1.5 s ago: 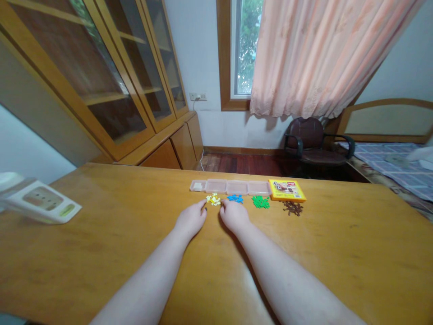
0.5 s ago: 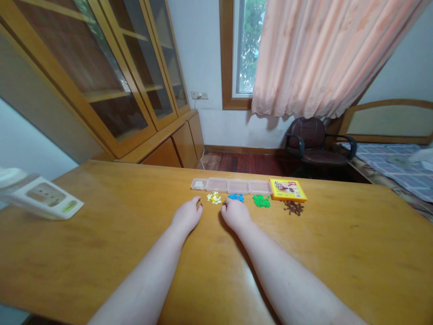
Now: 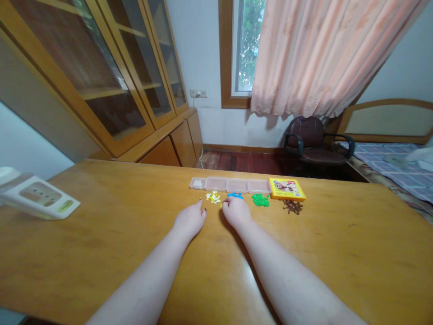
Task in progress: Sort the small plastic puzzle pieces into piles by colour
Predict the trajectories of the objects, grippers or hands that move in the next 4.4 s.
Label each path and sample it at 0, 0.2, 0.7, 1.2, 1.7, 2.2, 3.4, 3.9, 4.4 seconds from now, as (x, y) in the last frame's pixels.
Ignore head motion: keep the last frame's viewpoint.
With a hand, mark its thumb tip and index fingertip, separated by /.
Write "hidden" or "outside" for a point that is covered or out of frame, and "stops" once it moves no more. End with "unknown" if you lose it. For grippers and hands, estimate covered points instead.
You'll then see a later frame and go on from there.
left hand: (203, 209)/(202, 202) (206, 210)/(208, 201) (205, 209)/(207, 200) (206, 209)/(207, 199) (205, 213)/(207, 206) (214, 216)/(217, 206) (207, 210)/(207, 206) (199, 209)/(199, 200) (211, 206)/(212, 195)
right hand: (227, 203)/(223, 206) (226, 204)/(223, 206) (225, 204)/(222, 206) (225, 204)/(222, 206) (225, 203)/(222, 204) (226, 201)/(222, 205) (217, 210)/(213, 206) (212, 215)/(211, 207) (217, 208)/(218, 196)

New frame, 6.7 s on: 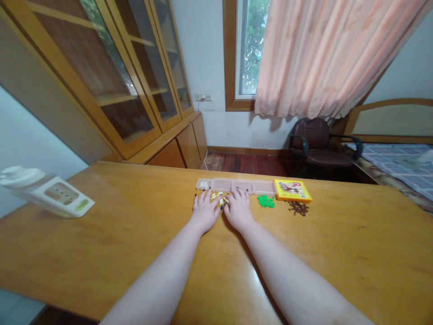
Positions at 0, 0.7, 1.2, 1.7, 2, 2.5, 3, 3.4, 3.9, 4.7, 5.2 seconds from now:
left hand: (220, 207)/(221, 196) (219, 207)/(221, 196) (219, 211)/(220, 200) (215, 223)/(210, 205) (212, 212)/(205, 196) (217, 212)/(216, 199) (217, 208)/(216, 195) (211, 207)/(211, 192) (210, 209)/(198, 198) (211, 207)/(203, 195) (212, 209)/(204, 197)
right hand: (227, 204)/(225, 199) (226, 204)/(225, 198) (227, 204)/(225, 199) (226, 204)/(224, 199) (225, 204)/(224, 199) (220, 212)/(222, 206) (221, 210)/(220, 201) (218, 214)/(217, 215) (220, 211)/(217, 204) (221, 211)/(217, 207) (220, 211)/(217, 208)

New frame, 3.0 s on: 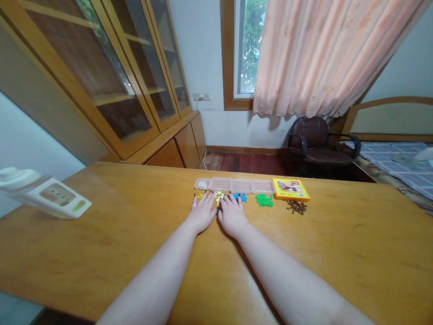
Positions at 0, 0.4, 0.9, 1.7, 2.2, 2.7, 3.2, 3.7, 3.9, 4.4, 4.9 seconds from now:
left hand: (215, 208)/(215, 194) (210, 207)/(210, 192) (208, 209)/(196, 198) (209, 207)/(201, 195) (210, 209)/(202, 197) (206, 202)/(199, 192) (209, 211)/(205, 197) (211, 208)/(211, 198) (215, 210)/(216, 201) (213, 207)/(218, 201) (214, 211)/(223, 203)
right hand: (219, 210)/(219, 201) (216, 214)/(216, 215) (219, 211)/(216, 204) (219, 211)/(215, 207) (219, 210)/(215, 208) (219, 210)/(215, 207) (219, 210)/(216, 208) (218, 212)/(216, 208) (220, 210)/(219, 208) (222, 209)/(220, 207) (221, 210)/(218, 204)

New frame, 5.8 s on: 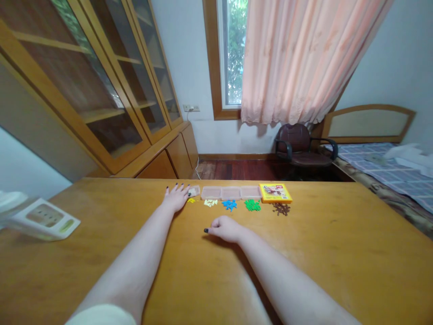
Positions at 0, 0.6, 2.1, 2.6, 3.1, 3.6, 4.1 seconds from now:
small clear plastic hinged box: (191, 191) (184, 191) (240, 215) (240, 217) (242, 218) (247, 219) (251, 218)
left hand: (188, 194)/(189, 186) (185, 197)/(186, 188) (241, 221)/(242, 209) (241, 214)/(237, 204) (240, 214)/(237, 206) (244, 221)/(239, 200) (242, 224)/(245, 211)
right hand: (208, 232)/(218, 238) (233, 235)/(242, 245) (248, 217)/(243, 208) (246, 219)/(240, 212) (248, 217)/(244, 218) (257, 207)/(253, 213) (265, 200)/(260, 211)

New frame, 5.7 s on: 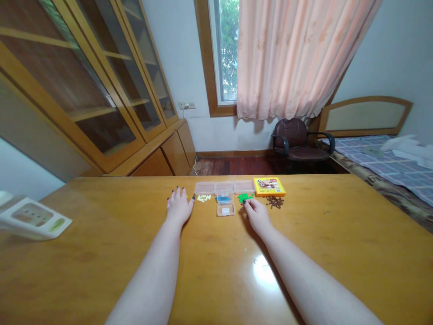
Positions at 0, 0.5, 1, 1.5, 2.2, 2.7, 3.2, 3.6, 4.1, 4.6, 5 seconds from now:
bunch of bright yellow puzzle pieces: (184, 196) (184, 196) (184, 196) (184, 196) (184, 196) (226, 227) stops
left hand: (193, 197)/(185, 189) (198, 203)/(193, 194) (224, 251)/(218, 225) (237, 234)/(234, 209) (219, 226)/(223, 226) (221, 230)/(223, 229) (215, 225)/(215, 224) (217, 226)/(217, 226) (217, 224)/(217, 225) (218, 214)/(219, 215) (220, 224)/(223, 222)
right hand: (245, 203)/(244, 209) (245, 203)/(244, 209) (245, 202)/(243, 208) (244, 203)/(244, 210) (237, 220)/(231, 219) (236, 221)/(230, 219) (235, 221)/(231, 221) (234, 231)/(233, 231) (234, 233)/(229, 236) (235, 215)/(234, 215) (236, 212)/(234, 212)

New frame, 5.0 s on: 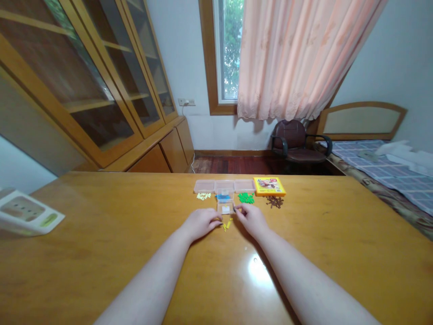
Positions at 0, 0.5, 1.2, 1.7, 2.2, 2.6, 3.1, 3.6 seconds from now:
left hand: (219, 222)/(222, 220) (217, 221)/(218, 221) (217, 208)/(219, 207) (221, 213)/(222, 213) (219, 219)/(220, 219) (220, 218)/(221, 219) (221, 218)/(224, 216) (221, 226)/(227, 226)
right hand: (235, 211)/(234, 211) (234, 213)/(231, 214) (241, 206)/(240, 211) (255, 198)/(251, 204) (251, 212)/(250, 211) (251, 212)/(250, 214) (237, 216)/(234, 216) (235, 226)/(230, 225)

